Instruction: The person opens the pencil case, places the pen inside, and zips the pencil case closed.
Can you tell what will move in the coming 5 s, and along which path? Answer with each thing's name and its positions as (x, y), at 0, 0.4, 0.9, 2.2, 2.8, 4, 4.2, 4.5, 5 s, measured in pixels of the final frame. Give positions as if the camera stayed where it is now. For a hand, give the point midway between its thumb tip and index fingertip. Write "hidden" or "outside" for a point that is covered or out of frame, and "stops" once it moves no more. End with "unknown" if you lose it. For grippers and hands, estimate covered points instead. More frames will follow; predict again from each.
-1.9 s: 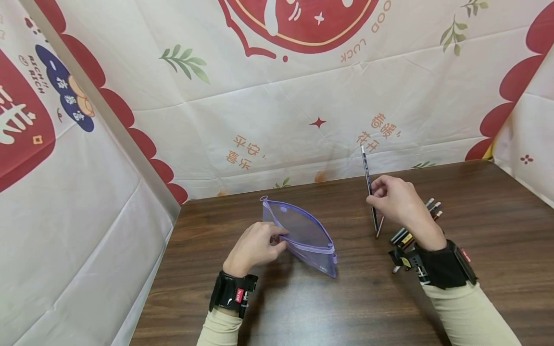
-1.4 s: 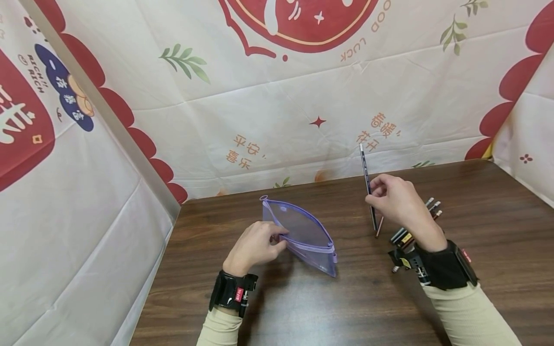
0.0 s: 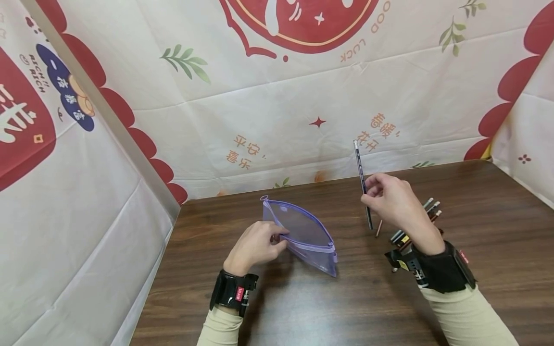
purple mesh pencil case: (303, 236) (303, 236) (302, 236) (303, 235) (302, 235) (292, 244) (293, 245) (295, 245) (298, 245)
dark blue patterned pencil: (363, 185) (361, 184) (352, 182) (338, 179) (326, 182) (286, 213) (287, 213) (289, 215) (291, 218)
right hand: (375, 192) (373, 192) (364, 190) (349, 187) (336, 191) (303, 227) (303, 227) (305, 228) (308, 232)

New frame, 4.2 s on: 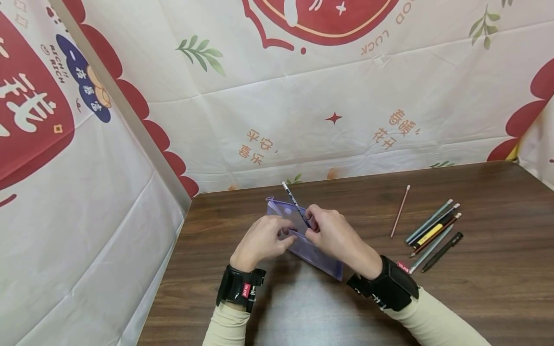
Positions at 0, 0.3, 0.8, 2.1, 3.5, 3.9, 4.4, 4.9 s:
purple mesh pencil case: (306, 243) (307, 243) (310, 244) (314, 244) (315, 241) (316, 241) (325, 230) (330, 227)
dark blue patterned pencil: (300, 210) (302, 213) (304, 216) (305, 222) hidden hidden hidden hidden
left hand: (305, 235) (305, 235) (306, 235) (308, 234) (307, 233) (308, 233) (316, 235) (322, 235)
right hand: (316, 226) (318, 227) (322, 231) (323, 235) (343, 225) (342, 226) (347, 212) (350, 209)

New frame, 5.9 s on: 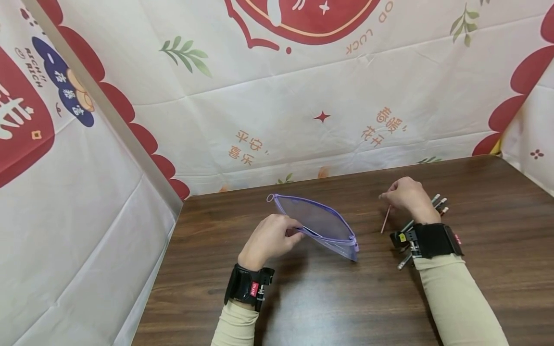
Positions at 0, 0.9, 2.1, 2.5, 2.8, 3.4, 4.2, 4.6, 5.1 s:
red pencil with white eraser: (387, 214) (384, 206) (371, 191) (365, 177) (360, 170) (356, 166) (344, 161) (337, 161) (324, 165)
right hand: (394, 199) (395, 211) (385, 199) (383, 187) (382, 182) (382, 178) (377, 174) (371, 174) (363, 176)

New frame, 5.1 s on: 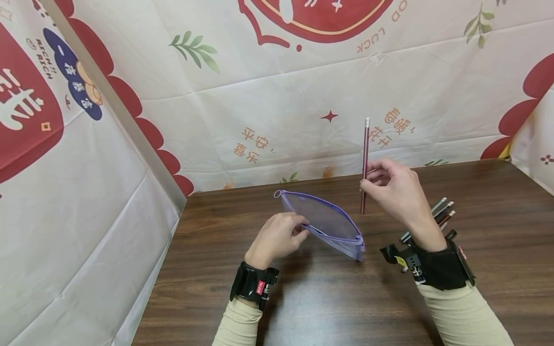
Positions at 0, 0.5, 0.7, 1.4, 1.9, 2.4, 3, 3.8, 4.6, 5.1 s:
red pencil with white eraser: (364, 165) (356, 170) (353, 171) (341, 179) (336, 184) (334, 187) (331, 190) (328, 194) (327, 198) (327, 203)
right hand: (372, 177) (363, 181) (360, 182) (351, 190) (346, 194) (345, 198) (342, 201) (339, 203) (339, 206) (341, 209)

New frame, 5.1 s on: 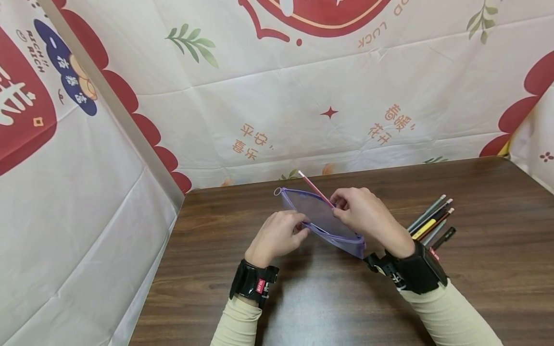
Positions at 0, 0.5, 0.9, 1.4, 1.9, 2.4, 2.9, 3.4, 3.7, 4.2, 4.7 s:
red pencil with white eraser: (327, 201) (328, 203) (327, 204) (325, 207) (323, 211) (316, 221) hidden hidden hidden hidden hidden
right hand: (341, 207) (341, 209) (340, 210) (338, 213) (336, 215) (338, 216) (341, 216) (347, 217) (358, 214) (385, 205) (404, 207)

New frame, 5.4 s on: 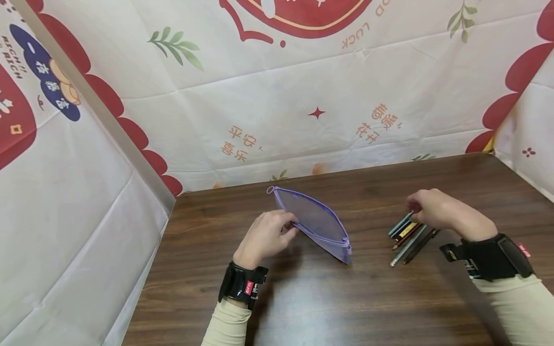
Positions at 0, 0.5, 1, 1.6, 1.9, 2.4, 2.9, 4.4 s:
black pen: (420, 246) (420, 246) (423, 253) (410, 261) (404, 262) (393, 247) (379, 230) (348, 208)
right hand: (416, 216) (433, 232) (436, 244) (425, 250) (422, 249) (412, 237) (397, 224) (373, 202)

